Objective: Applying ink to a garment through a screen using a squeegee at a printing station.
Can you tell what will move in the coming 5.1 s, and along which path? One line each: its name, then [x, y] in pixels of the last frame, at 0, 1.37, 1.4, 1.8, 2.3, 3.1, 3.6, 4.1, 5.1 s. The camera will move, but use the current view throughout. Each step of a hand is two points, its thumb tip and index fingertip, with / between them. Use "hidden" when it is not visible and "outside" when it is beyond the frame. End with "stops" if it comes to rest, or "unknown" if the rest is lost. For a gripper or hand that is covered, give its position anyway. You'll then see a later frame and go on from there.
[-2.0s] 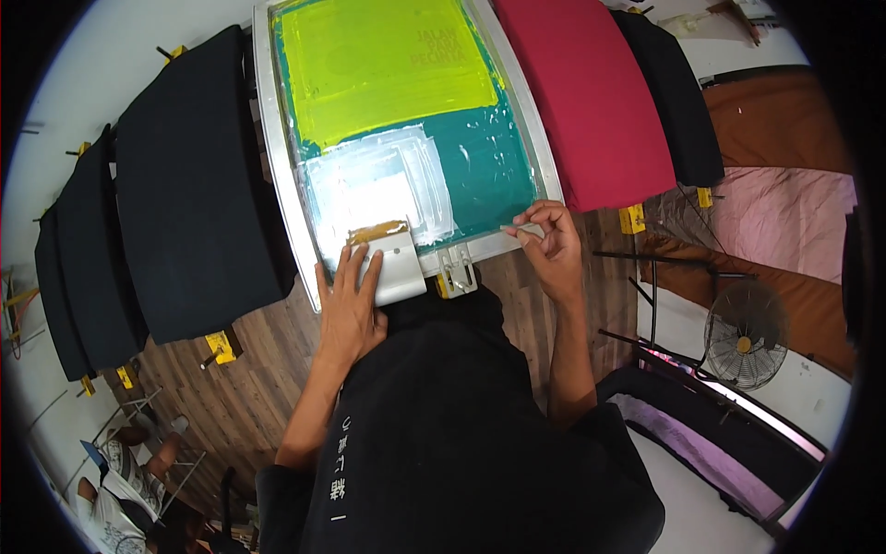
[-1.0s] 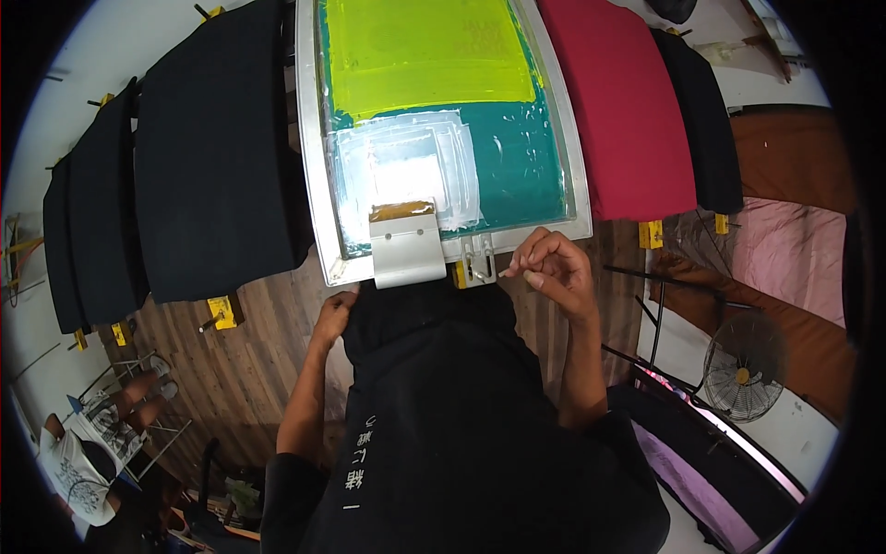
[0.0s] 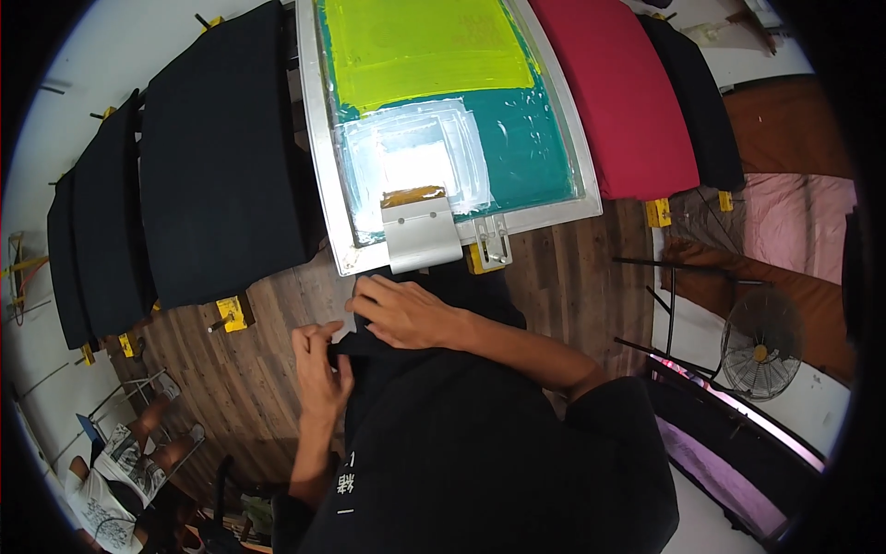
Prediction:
metal-handled squeegee: [421, 230] [421, 230] [421, 230] [421, 230] [421, 230] [420, 222] [423, 223] [409, 165] [437, 229]
left hand: [340, 358]/[340, 335] [355, 339]/[353, 348] [354, 339]/[353, 348] [351, 333]/[358, 340] [344, 335]/[349, 342] [352, 287]/[331, 295] [404, 231]/[411, 213] [387, 178]/[395, 157] [414, 250]/[425, 211]
right hand: [373, 325]/[359, 308] [372, 345]/[346, 296] [373, 347]/[345, 299] [369, 351]/[339, 301] [367, 357]/[339, 339] [449, 248]/[419, 210] [451, 224]/[428, 201] [434, 167]/[414, 149] [466, 235]/[440, 210]

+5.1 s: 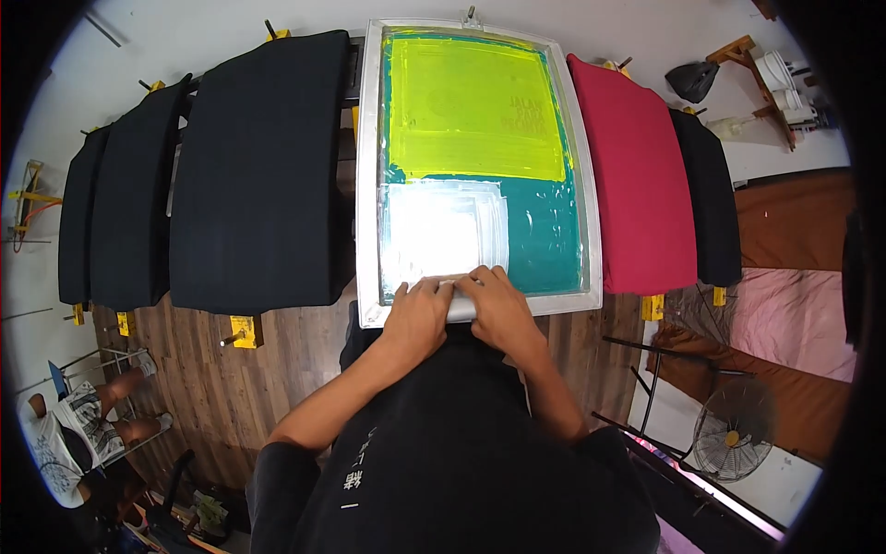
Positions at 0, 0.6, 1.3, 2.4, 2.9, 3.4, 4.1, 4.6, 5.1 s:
metal-handled squeegee: [454, 298] [444, 217] [451, 279] [453, 232] [457, 225] [452, 253] [461, 284] stops
left hand: [430, 313]/[447, 280] [418, 225]/[433, 208] [428, 285]/[439, 270] [429, 240]/[440, 222] [431, 239]/[434, 225] [428, 257]/[441, 241] [434, 296]/[446, 267] stops
right hand: [479, 308]/[461, 282] [464, 226]/[450, 207] [473, 288]/[457, 270] [471, 241]/[460, 221] [474, 239]/[462, 226] [473, 261]/[459, 239] [648, 540]/[672, 552] unknown

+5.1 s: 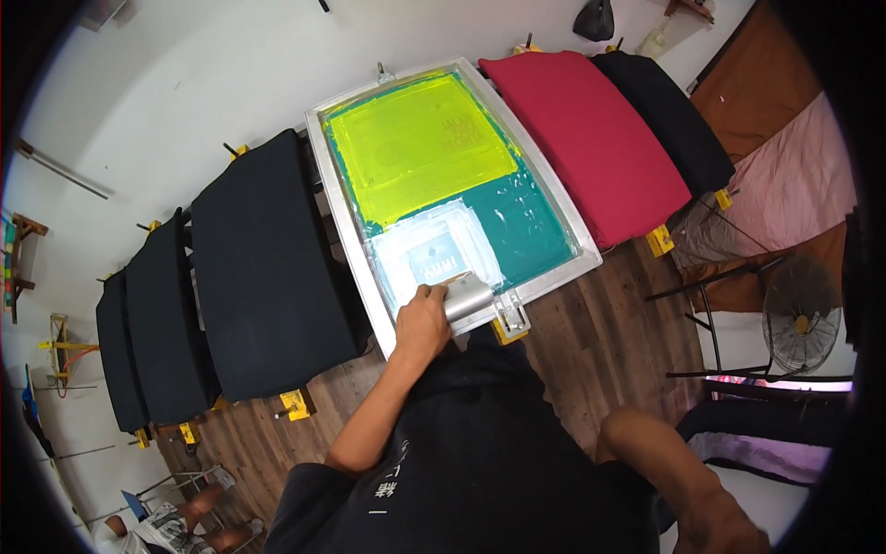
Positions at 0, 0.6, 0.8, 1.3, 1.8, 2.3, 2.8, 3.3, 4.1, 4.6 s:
metal-handled squeegee: [457, 298] [459, 300] [455, 299] [453, 301] [436, 262] [454, 298] [428, 249] [455, 305] [454, 302] [427, 240]
left hand: [440, 317]/[443, 291] [440, 318]/[442, 295] [439, 318]/[440, 292] [438, 317]/[440, 293] [419, 276]/[426, 260] [436, 314]/[444, 290] [411, 265]/[417, 250] [438, 317]/[443, 293] [436, 314]/[444, 281] [413, 257]/[415, 244]

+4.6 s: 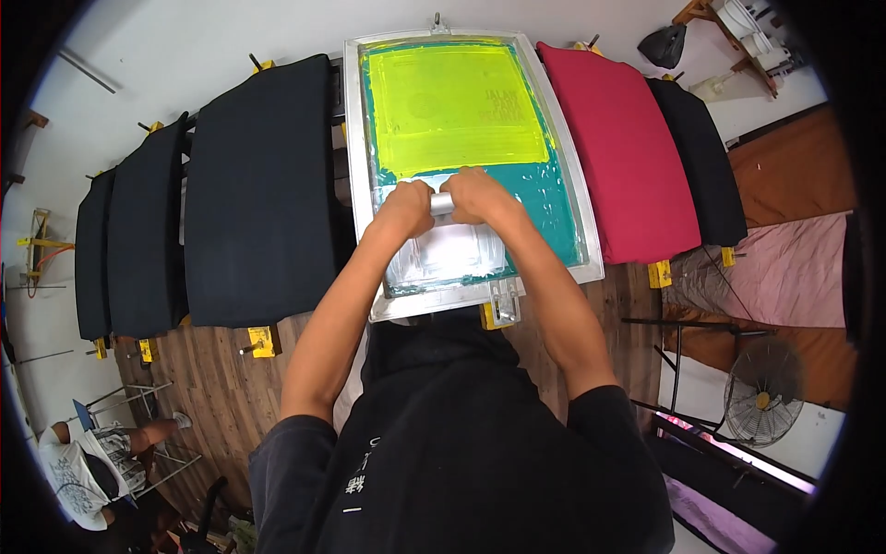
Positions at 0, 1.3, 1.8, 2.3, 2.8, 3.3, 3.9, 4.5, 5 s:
metal-handled squeegee: [440, 202] [456, 282] [454, 280] [454, 278] [454, 272] [458, 270] [458, 271] [458, 276] [452, 276]
left hand: [421, 216]/[427, 203] [438, 305]/[444, 268] [434, 310]/[442, 264] [437, 302]/[442, 260] [442, 296]/[440, 258] [439, 290]/[442, 257] [435, 292]/[441, 258] [436, 297]/[443, 258] [434, 289]/[444, 257]
right hand: [458, 209]/[448, 198] [493, 316]/[485, 280] [506, 327]/[506, 340] [508, 317]/[505, 327] [508, 314]/[502, 330] [510, 312]/[504, 327] [510, 314]/[503, 331] [513, 318]/[507, 332] [475, 266]/[473, 255]

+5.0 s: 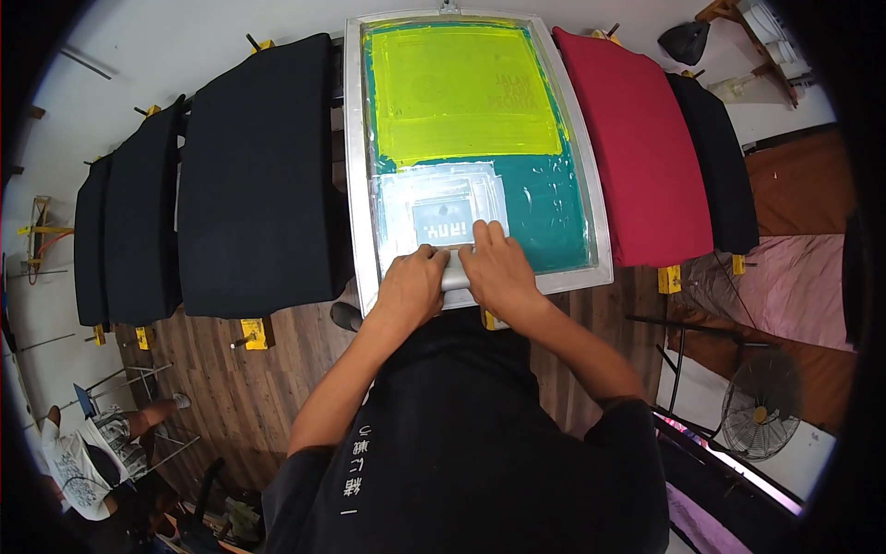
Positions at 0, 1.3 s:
metal-handled squeegee: [451, 274] [440, 212]
left hand: [431, 287]/[443, 253] [414, 225]/[430, 203]
right hand: [476, 266]/[474, 254] [464, 220]/[451, 204]

